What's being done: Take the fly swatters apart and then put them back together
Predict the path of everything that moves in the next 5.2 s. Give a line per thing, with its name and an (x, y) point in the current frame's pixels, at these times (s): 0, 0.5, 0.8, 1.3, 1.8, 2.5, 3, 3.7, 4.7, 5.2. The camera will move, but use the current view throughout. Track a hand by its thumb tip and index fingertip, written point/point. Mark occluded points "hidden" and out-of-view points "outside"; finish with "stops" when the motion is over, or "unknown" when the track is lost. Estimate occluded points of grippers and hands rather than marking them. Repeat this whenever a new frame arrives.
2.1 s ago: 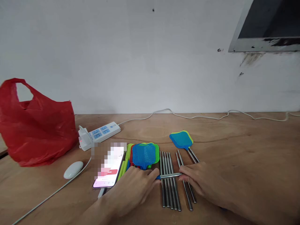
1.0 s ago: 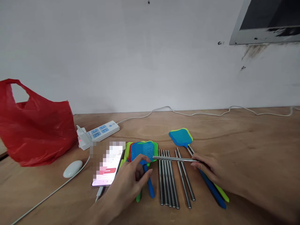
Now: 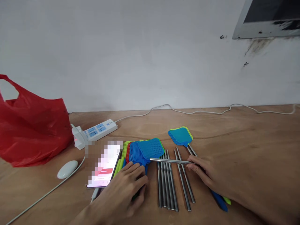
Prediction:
blue swatter handle: (145, 195) (140, 200) stops
telescopic metal rod: (171, 161) (169, 165) (171, 159) (169, 166) (172, 184) (172, 181) (168, 184) (165, 180) (164, 176) (179, 176)
left hand: (142, 188)/(146, 194) (148, 179)/(152, 174) (148, 188)/(150, 192) (145, 176)/(150, 164) (157, 183)/(149, 192) (152, 185)/(144, 193) (134, 187)/(129, 196) (138, 184)/(132, 193) (149, 184)/(145, 191) (157, 179)/(154, 187)
right hand: (187, 164)/(193, 173) (187, 166)/(191, 174) (188, 161)/(190, 169) (186, 167)/(190, 175) (184, 176)/(193, 185) (183, 180)/(183, 181) (193, 177)/(201, 184) (200, 169)/(198, 180) (186, 167)/(187, 175) (185, 142)/(180, 150)

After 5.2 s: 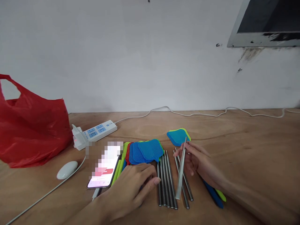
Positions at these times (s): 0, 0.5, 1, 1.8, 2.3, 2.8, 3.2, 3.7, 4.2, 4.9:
telescopic metal rod: (181, 170) (192, 169) (183, 170) (181, 173) stops
blue swatter head: (178, 137) (178, 137) (178, 137) (175, 140) (176, 128) (187, 128) (196, 135) (198, 139) (204, 140) (190, 142)
telescopic metal rod: (190, 154) (190, 154) (188, 154) (186, 155) (190, 150) (191, 155) (182, 163) (174, 162) (175, 162) (165, 156)
blue swatter handle: (213, 194) (213, 194) (213, 194) (211, 194) (211, 183) (198, 197) (165, 199) (150, 183) (152, 181) (145, 167)
left hand: (158, 178)/(155, 187) (153, 170)/(153, 175) (150, 169)/(150, 173) (150, 171)/(150, 177) (150, 172)/(151, 178) (150, 172)/(151, 179) (155, 182)/(155, 190) (158, 186)/(159, 182) (157, 182)/(158, 184) (149, 166)/(143, 171)
right hand: (183, 143)/(179, 151) (179, 150)/(179, 145) (182, 157)/(179, 154) (188, 157)/(183, 150) (186, 147)/(185, 142) (189, 142)/(186, 144) (186, 150)/(184, 154) (183, 153)/(179, 153) (185, 154)/(185, 157) (198, 141)/(201, 128)

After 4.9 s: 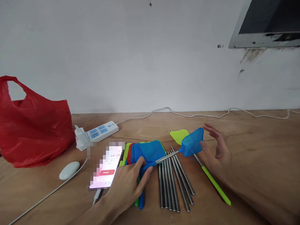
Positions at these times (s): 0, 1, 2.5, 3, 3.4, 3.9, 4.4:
blue swatter head: (192, 142) (202, 157) (215, 152) (202, 160) (193, 164) (191, 145) (203, 146)
telescopic metal rod: (167, 157) (167, 172) (170, 174) (170, 181) (160, 174) (162, 160) (173, 164)
blue swatter handle: (147, 167) (154, 177) (140, 183) (151, 185) (140, 180) (145, 170) (159, 175)
left hand: (151, 167)/(145, 171) (155, 179)/(152, 181) (143, 186)/(135, 192) (153, 189)/(147, 194) (145, 183)/(140, 190) (149, 171)/(147, 177) (161, 180)/(161, 184)
right hand: (201, 142)/(203, 129) (179, 168)/(174, 167) (203, 164)/(198, 170) (185, 176)/(179, 176) (195, 150)/(190, 144) (206, 138)/(202, 148) (177, 157)/(175, 162)

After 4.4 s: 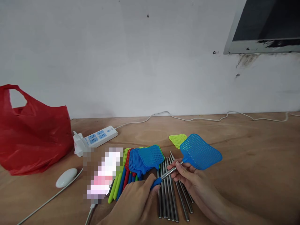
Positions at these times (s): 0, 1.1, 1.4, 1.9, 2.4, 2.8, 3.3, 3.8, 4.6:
blue swatter head: (200, 152) (177, 137) (174, 140) (166, 150) (157, 171) (159, 179) (152, 173) (156, 172) (140, 160)
telescopic metal rod: (171, 171) (199, 185) (202, 185) (204, 185) (196, 194) (197, 199) (200, 179) (198, 183) (204, 180)
blue swatter handle: (156, 183) (150, 193) (144, 190) (145, 192) stops
left hand: (159, 188)/(159, 192) (154, 187)/(154, 178) (147, 187)/(151, 188) (146, 173)/(150, 174) (136, 165)/(148, 153) (142, 168)/(146, 173) (143, 157)/(142, 167) (146, 161)/(145, 154) (133, 154)/(135, 151)
right hand: (174, 164)/(173, 168) (181, 155)/(180, 164) (182, 156)/(179, 166) (181, 163)/(185, 177) (179, 182)/(192, 199) (183, 184)/(193, 205) (183, 164)/(179, 174) (182, 176)/(168, 171) (187, 156)/(185, 170)

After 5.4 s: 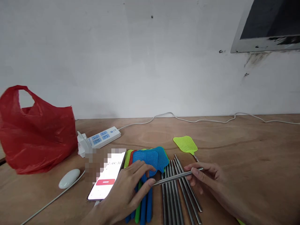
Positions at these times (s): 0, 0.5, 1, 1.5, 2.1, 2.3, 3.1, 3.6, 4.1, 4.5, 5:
telescopic metal rod: (178, 176) (172, 182) (170, 180) (170, 181) (172, 184) (180, 171) (191, 188) stops
lime green fly swatter: (196, 159) (196, 159) (196, 159) (196, 159) (196, 159) (196, 159) (196, 159) (202, 171) (193, 178) (196, 174) (195, 175)
left hand: (153, 179)/(157, 175) (157, 188)/(152, 196) (150, 191)/(146, 200) (140, 192)/(134, 203) (157, 191)/(150, 201) (165, 189)/(160, 198) (161, 202)/(160, 210) (162, 204)/(161, 212) (163, 206)/(170, 206) (160, 200)/(166, 203) (159, 197)/(162, 203)
right hand: (190, 169)/(184, 171) (184, 183)/(180, 183) (190, 174)/(200, 188) (198, 175)/(205, 188) (189, 181)/(194, 196) (191, 163)/(188, 169) (190, 163)/(185, 158) (198, 165)/(192, 158) (191, 176)/(187, 174) (191, 161)/(193, 153) (189, 157)/(188, 160)

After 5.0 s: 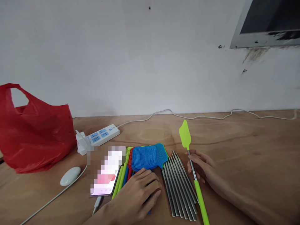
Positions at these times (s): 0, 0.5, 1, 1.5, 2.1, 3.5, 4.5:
lime green fly swatter: (193, 171) (193, 170) (191, 174) (179, 167) (180, 172) (179, 170) (187, 171)
left hand: (158, 190)/(162, 196) (158, 193)/(160, 199) (158, 190)/(160, 197) (163, 195)/(164, 185) (159, 188)/(157, 196) (156, 190)/(152, 199) (171, 182)/(169, 189)
right hand: (187, 153)/(186, 156) (186, 153)/(186, 158) (190, 153)/(186, 155) (191, 156)/(184, 155) (189, 162)/(185, 163) (192, 155)/(189, 156) (189, 163)/(182, 166)

